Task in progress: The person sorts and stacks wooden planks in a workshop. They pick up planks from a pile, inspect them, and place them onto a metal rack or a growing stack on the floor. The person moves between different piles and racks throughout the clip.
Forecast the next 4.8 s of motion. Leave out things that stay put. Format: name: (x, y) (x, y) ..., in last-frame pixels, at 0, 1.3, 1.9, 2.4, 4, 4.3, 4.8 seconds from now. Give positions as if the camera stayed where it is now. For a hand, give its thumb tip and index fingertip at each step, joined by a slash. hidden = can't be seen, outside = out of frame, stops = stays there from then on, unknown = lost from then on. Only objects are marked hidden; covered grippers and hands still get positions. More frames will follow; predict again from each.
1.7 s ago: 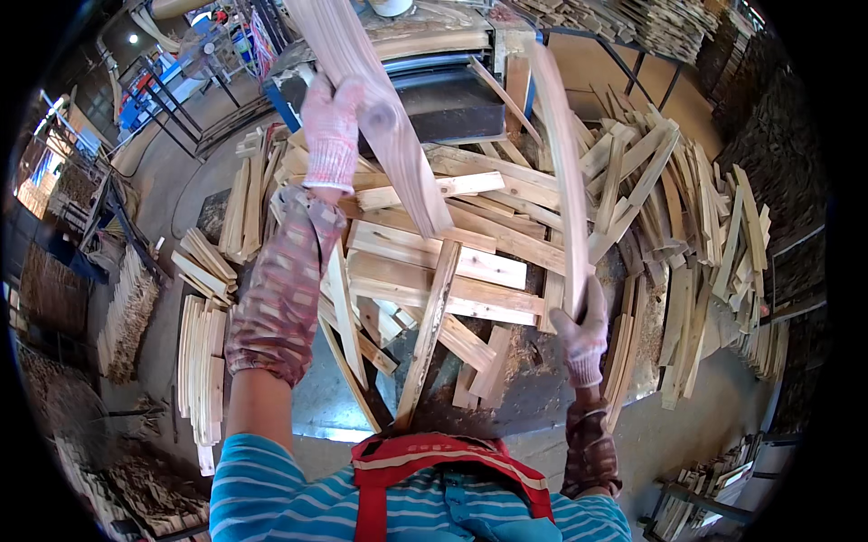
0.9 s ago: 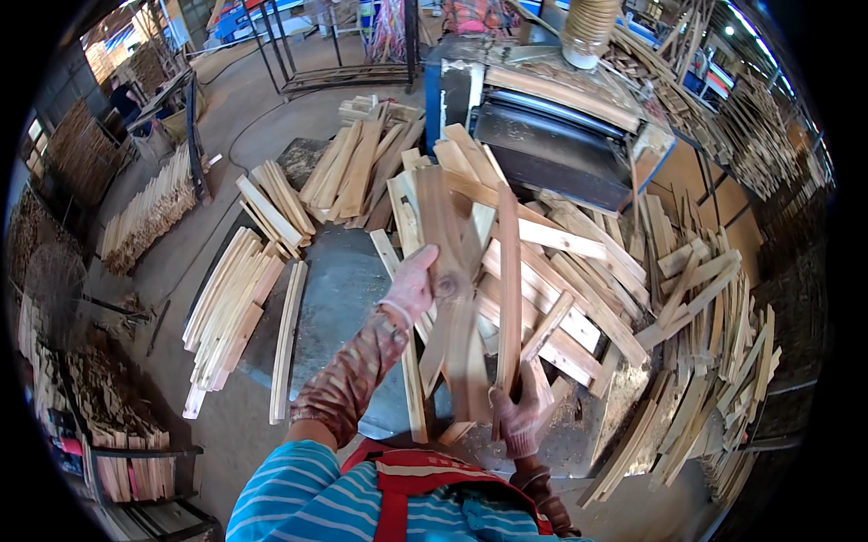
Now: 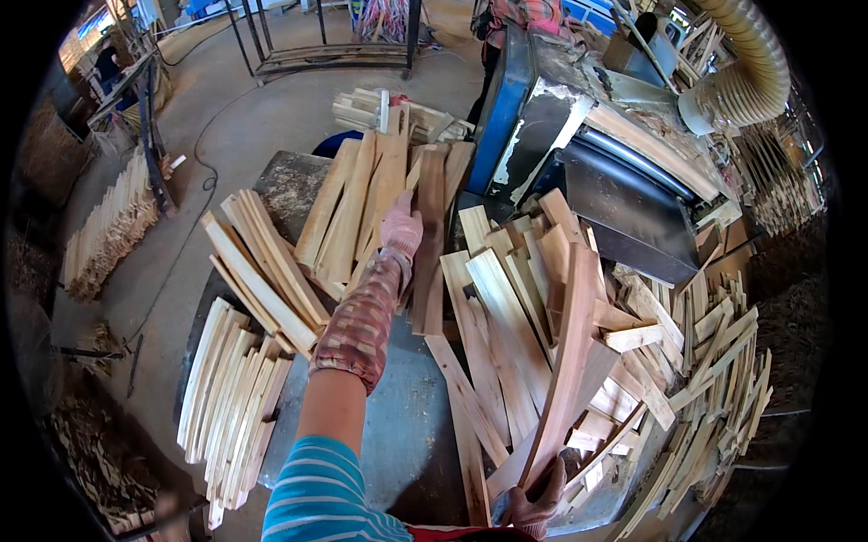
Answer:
brown plank with a dark knot: (429, 241) (419, 240) (412, 223) (406, 231) (406, 231) (406, 231) hidden
long reddish plank: (570, 366) (566, 344) (560, 322) (548, 358) (687, 439) (592, 461) outside
small stack of light planks: (353, 210) (331, 196) stops
left hand: (416, 211)/(412, 196) (367, 217)/(349, 212) (404, 231)/(383, 216) (391, 323)/(365, 305) outside/(579, 540) outside/(534, 536) outside
right hand: (517, 491)/(561, 459) (512, 473)/(559, 438) (480, 438)/(550, 405) (533, 436)/(542, 417) (577, 534)/(611, 503) outside/(561, 512) outside

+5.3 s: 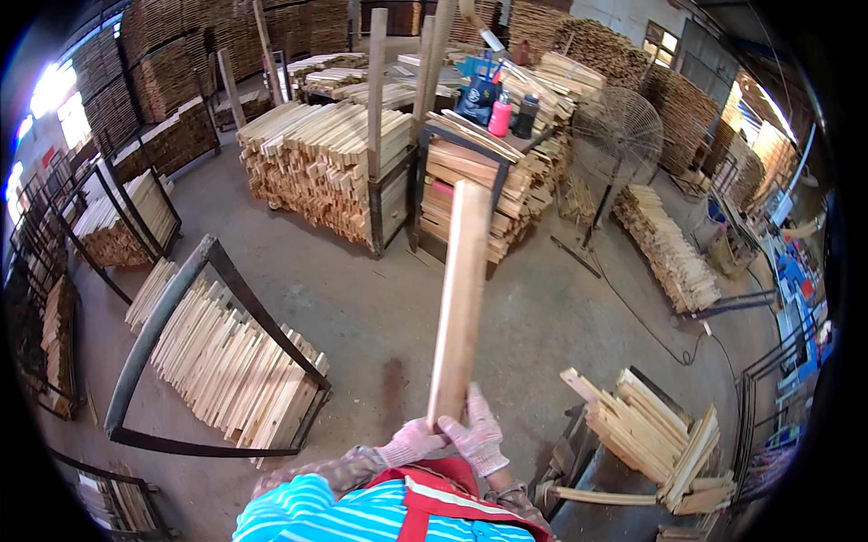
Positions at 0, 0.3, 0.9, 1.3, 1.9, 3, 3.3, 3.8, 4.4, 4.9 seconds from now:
long reddish plank: (461, 305) (360, 287) (313, 201) (278, 193) (239, 157) (211, 123) (215, 113) (218, 99) (224, 96) (232, 90)
left hand: (451, 440)/(443, 434) (405, 385)/(401, 380) (356, 265)/(352, 263) (307, 224)/(310, 227) (260, 178)/(262, 181) (204, 149)/(205, 150) (189, 166)/(189, 171) (205, 128)/(207, 131) (223, 97)/(225, 98) (234, 95)/(235, 96)
right hand: (446, 423)/(476, 389) (446, 411)/(454, 393) (418, 301)/(421, 296) (362, 256)/(366, 255) (275, 176)/(276, 178) (220, 122)/(210, 133) (222, 113)/(215, 122) (219, 102)/(214, 108) (226, 98)/(229, 102) (231, 93)/(238, 91)

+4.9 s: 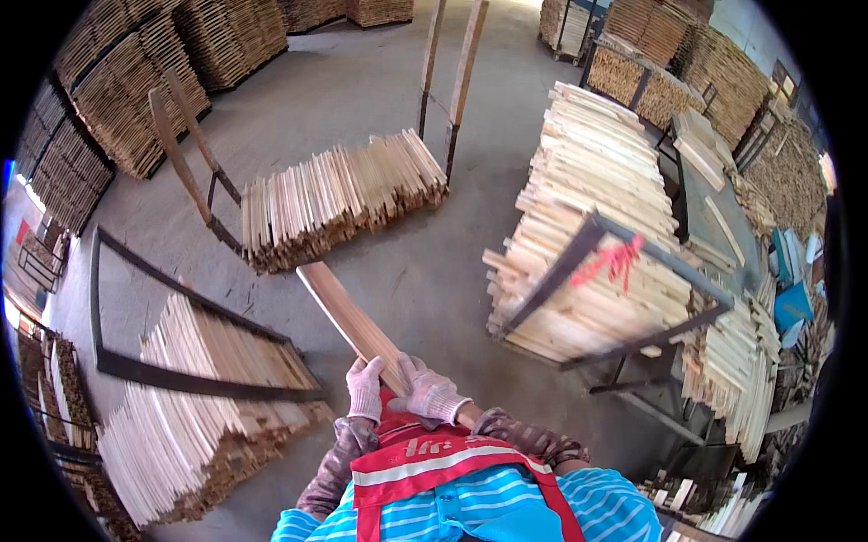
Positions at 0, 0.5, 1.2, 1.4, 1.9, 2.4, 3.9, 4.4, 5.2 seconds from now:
long reddish plank: (355, 329) (456, 172) (518, 94) (523, 72) (546, 76) (551, 73) (606, 59) (617, 58) hidden
left hand: (378, 357)/(379, 351) (455, 206)/(452, 205) (497, 127)/(492, 128) (503, 130)/(498, 131) (480, 134)/(473, 138) (497, 102)/(493, 106) (611, 53)/(610, 58) (621, 55)/(615, 58) (632, 58)/(630, 59)
right hand: (393, 405)/(405, 353) (439, 232)/(468, 220) (500, 125)/(520, 126) (512, 101)/(529, 101) (537, 91)/(548, 98) (539, 77)/(549, 88) (602, 69)/(602, 76) (629, 88)/(631, 96) (621, 73)/(620, 78)

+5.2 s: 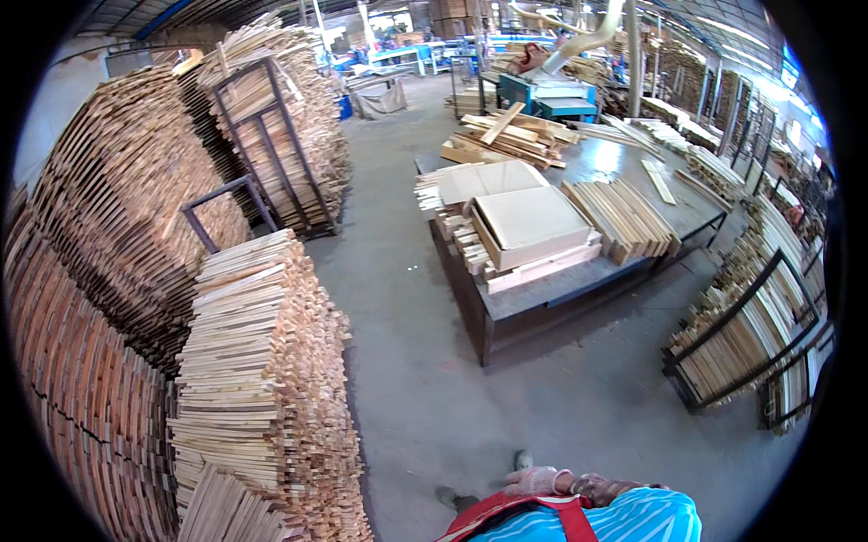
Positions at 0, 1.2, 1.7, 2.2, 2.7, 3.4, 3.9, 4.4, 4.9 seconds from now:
right hand: (508, 491)/(507, 486) (719, 446)/(715, 446) (768, 448)/(762, 452) unknown

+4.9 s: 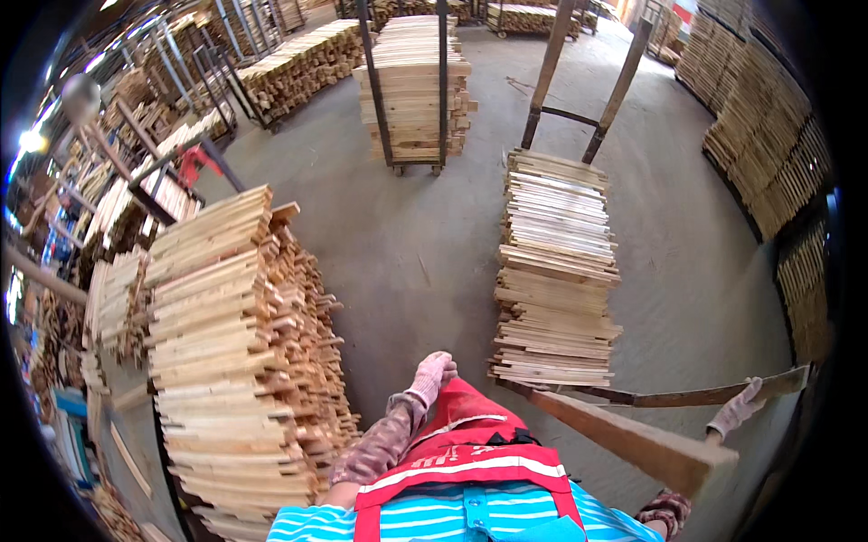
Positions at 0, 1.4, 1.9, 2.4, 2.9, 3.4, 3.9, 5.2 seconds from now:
left hand: (448, 357)/(450, 358) (303, 231)/(304, 233) (271, 202)/(271, 205) (220, 154)/(221, 156) (211, 173)/(212, 176) (166, 156)/(167, 156) (154, 187)/(156, 187) (107, 203)/(109, 207)
right hand: (755, 382)/(760, 390) (314, 118)/(318, 121) (215, 46)/(208, 52) (201, 34)/(196, 37) (171, 57)/(168, 60) (139, 84)/(138, 85) (117, 109)/(115, 110) (116, 172)/(118, 173)

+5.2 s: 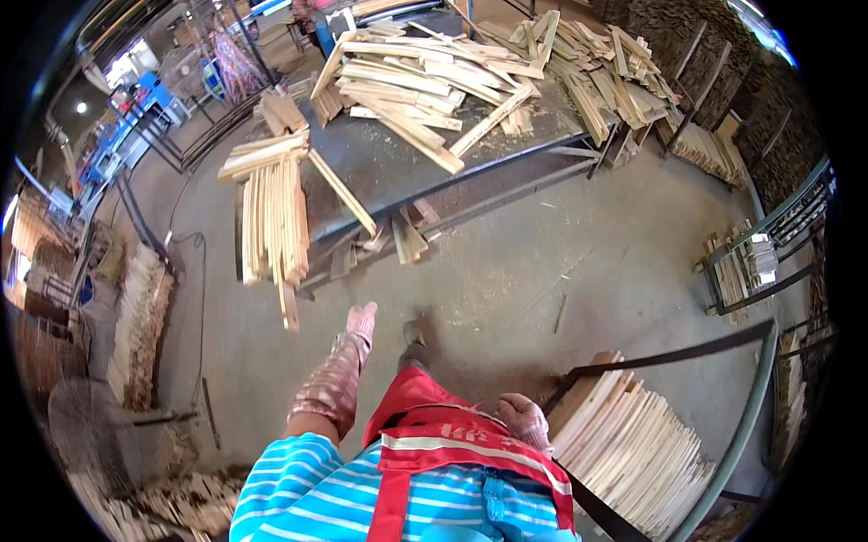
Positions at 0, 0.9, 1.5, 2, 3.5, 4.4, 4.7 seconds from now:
light tan plank: hidden (401, 59) (397, 50) (362, 68) (325, 170) (310, 165) (310, 165)
wide pale plank: hidden (392, 98) (392, 98) (392, 91) (375, 119) (333, 136) (292, 106)
left hand: (369, 312)/(367, 320) (357, 213)/(348, 215) (392, 177)/(370, 186) (380, 88)/(384, 93) (341, 203)/(342, 209) (367, 110)/(369, 117) (308, 85)/(295, 98)
right hand: (497, 407)/(497, 399) (449, 116)/(449, 112) (429, 79)/(440, 74) (387, 67)/(384, 51) (409, 129)/(417, 106) (383, 118)/(383, 109) (402, 57)/(410, 40)

